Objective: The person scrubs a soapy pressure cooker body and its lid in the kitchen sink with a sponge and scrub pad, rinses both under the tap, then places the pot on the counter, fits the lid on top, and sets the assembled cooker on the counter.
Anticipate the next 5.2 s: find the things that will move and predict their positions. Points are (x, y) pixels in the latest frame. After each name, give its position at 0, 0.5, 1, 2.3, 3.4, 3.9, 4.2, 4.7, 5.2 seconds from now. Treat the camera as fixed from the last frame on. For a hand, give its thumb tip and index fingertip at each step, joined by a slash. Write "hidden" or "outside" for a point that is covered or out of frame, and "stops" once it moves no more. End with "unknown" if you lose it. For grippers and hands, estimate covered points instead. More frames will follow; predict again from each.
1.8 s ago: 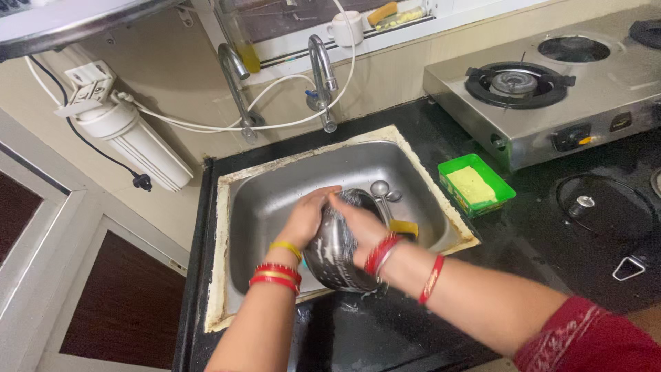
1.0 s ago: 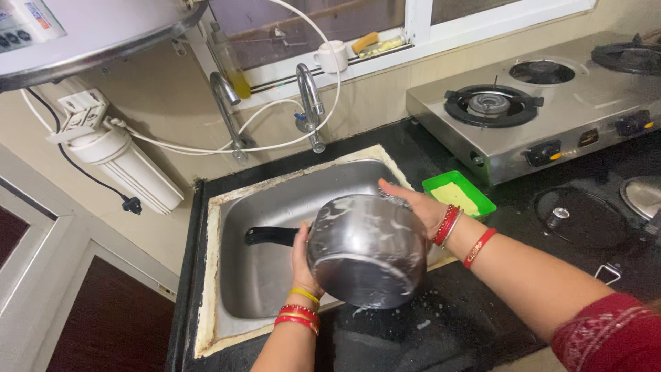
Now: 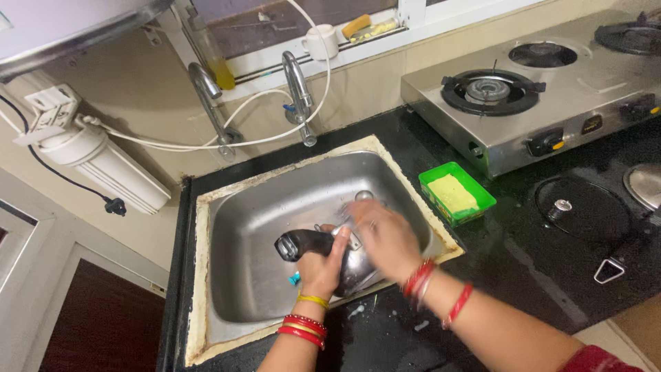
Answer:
steel pressure cooker pot with black handle: (349, 258) (349, 260) (372, 217) (365, 190) (369, 261) (363, 270) (365, 269) (368, 264) (373, 255)
steel wool scrubber: (348, 215) (352, 215) hidden (367, 251) (335, 269) hidden hidden hidden hidden
left hand: (346, 231)/(339, 234) (338, 238)/(333, 241) (304, 216)/(317, 208) (329, 217)/(338, 202) (362, 311)/(355, 309) (364, 320)/(358, 320) (366, 324)/(360, 321) (365, 328)/(357, 312) (362, 337)/(344, 305)
right hand: (364, 221)/(358, 212) (369, 208)/(358, 205) (397, 209)/(371, 206) (399, 200)/(363, 196) (349, 262)/(337, 249) (335, 248)/(335, 245) (326, 256)/(327, 254) (330, 239)/(328, 235) (323, 250)/(319, 242)

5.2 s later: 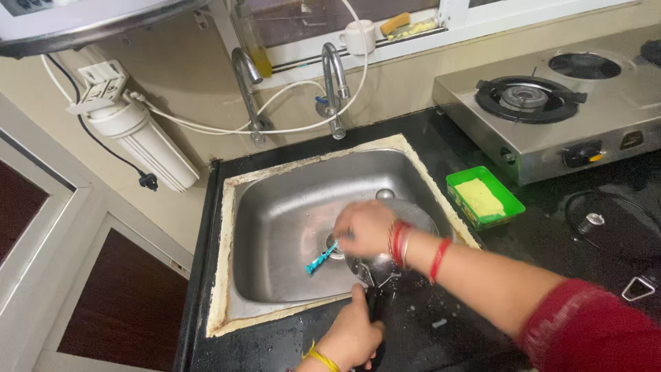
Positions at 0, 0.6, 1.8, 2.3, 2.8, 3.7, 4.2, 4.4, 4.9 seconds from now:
steel pressure cooker pot with black handle: (393, 250) (388, 239) (405, 240) (408, 251) (422, 242) (410, 256) (349, 271) (346, 262) (358, 255)
steel wool scrubber: hidden hidden hidden hidden hidden (376, 271) (362, 226) hidden hidden
left hand: (376, 329)/(359, 296) (348, 323)/(346, 290) (348, 302)/(343, 277) (356, 295)/(342, 272) (344, 272)/(347, 263) (326, 234)/(288, 205) (336, 223)/(342, 215) (348, 208)/(360, 205) (370, 209)/(375, 202)
right hand: (345, 240)/(341, 232) (374, 181)/(377, 185) (390, 181)/(396, 183) (371, 221)/(396, 226) (366, 215)/(374, 224) (366, 291)/(372, 267) (354, 196)/(335, 201) (361, 213)/(341, 226) (368, 275)/(384, 258)

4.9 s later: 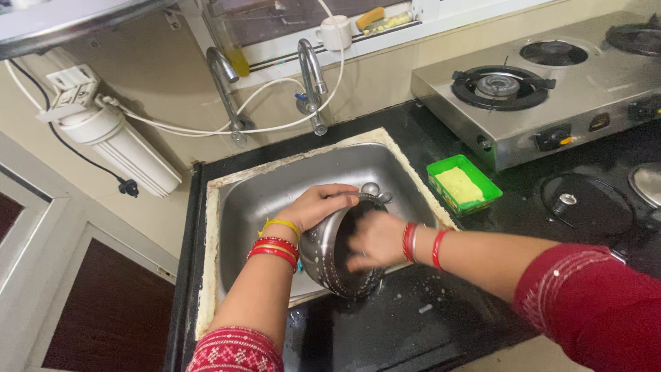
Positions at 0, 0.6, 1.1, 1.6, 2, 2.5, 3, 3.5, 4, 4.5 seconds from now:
left hand: (352, 202)/(357, 195) (351, 195)/(358, 198) (346, 196)/(354, 197) (349, 196)/(354, 201) (337, 200)/(347, 195) (340, 199)/(350, 194) (339, 200)/(349, 196) (345, 200)/(353, 197) stops
right hand: (355, 268)/(370, 250) (370, 253)/(368, 248) (346, 224)/(335, 212) (342, 210)/(342, 205) (345, 239)/(343, 229) (343, 253)/(335, 245) (346, 258)/(344, 254) (353, 261)/(349, 255) (321, 258)/(315, 259) (326, 259)/(322, 273)

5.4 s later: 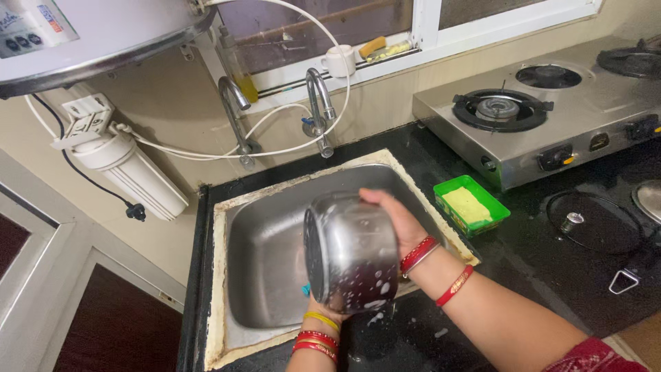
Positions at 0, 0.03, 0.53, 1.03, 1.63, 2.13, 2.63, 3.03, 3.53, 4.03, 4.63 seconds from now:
steel pressure cooker pot with black handle: (351, 252) (351, 251) (338, 217) (340, 220) (363, 240) (356, 191) (357, 223) (369, 232) (368, 227) (354, 232) (351, 223)
steel wool scrubber: hidden hidden (392, 213) (361, 195) hidden hidden (404, 158) (426, 160) stops
left hand: (318, 238)/(350, 234) (316, 235)/(348, 229) (283, 218)/(300, 211) (288, 220)/(301, 212) (343, 212)/(337, 216) (293, 202)/(316, 190) (331, 192)/(338, 197) (350, 184)/(359, 199) (352, 169)/(350, 169) (343, 173)/(341, 171) (358, 160)/(353, 154)
right hand: (365, 194)/(350, 205) (370, 189)/(354, 201) (379, 215)/(396, 200) (357, 203)/(352, 178) (340, 196)/(347, 204) (357, 195)/(343, 205) (398, 161)/(408, 155) (336, 153)/(334, 135) (318, 145)/(316, 139) (323, 131)/(329, 144) (325, 132)/(329, 145)

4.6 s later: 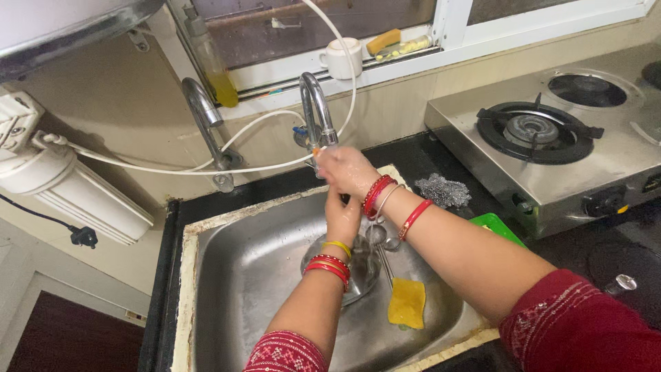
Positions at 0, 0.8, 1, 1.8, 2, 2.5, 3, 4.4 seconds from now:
steel pressure cooker pot with black handle: (346, 269) (334, 274) (327, 271) (342, 281) (357, 283) (358, 276) (357, 268) (357, 268)
left hand: (357, 188)/(351, 179) (325, 205)/(329, 220) (305, 215)/(314, 230) (330, 193)/(337, 199) (329, 188)/(339, 180) (330, 161)/(342, 168) (348, 153)/(354, 153) (348, 185)/(359, 193)
right hand: (316, 156)/(321, 171) (301, 150)/(310, 162) (284, 203)/(294, 213) (321, 172)/(314, 178) (328, 190)/(321, 203) (346, 183)/(345, 177) (366, 171)/(356, 175) (341, 160)/(330, 154)

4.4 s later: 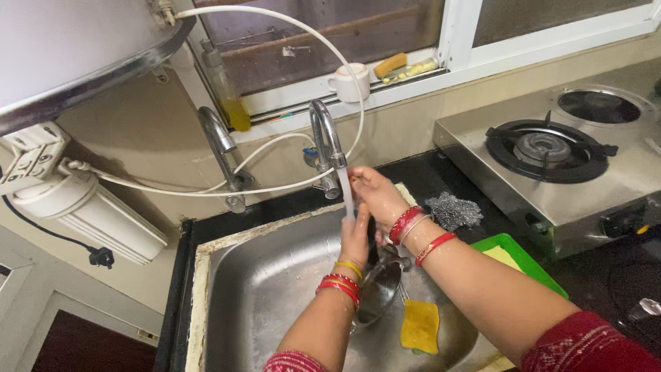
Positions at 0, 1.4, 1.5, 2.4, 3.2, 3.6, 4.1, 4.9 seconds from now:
steel pressure cooker pot with black handle: (374, 289) (374, 261) (379, 257) (353, 246) (377, 245) (376, 236) (358, 262) (363, 253)
left hand: (363, 206)/(374, 213) (310, 210)/(329, 216) (300, 227)/(324, 225) (293, 243)/(304, 246) (300, 244)/(326, 240) (323, 273)/(339, 265) (295, 237)/(306, 243) (367, 242)/(366, 245)
right hand: (356, 182)/(345, 176) (347, 210)/(350, 211) (363, 201)/(359, 208) (386, 213)/(367, 224) (405, 206)/(393, 216) (415, 249)/(394, 242) (367, 213)/(356, 225) (374, 274)/(371, 282)

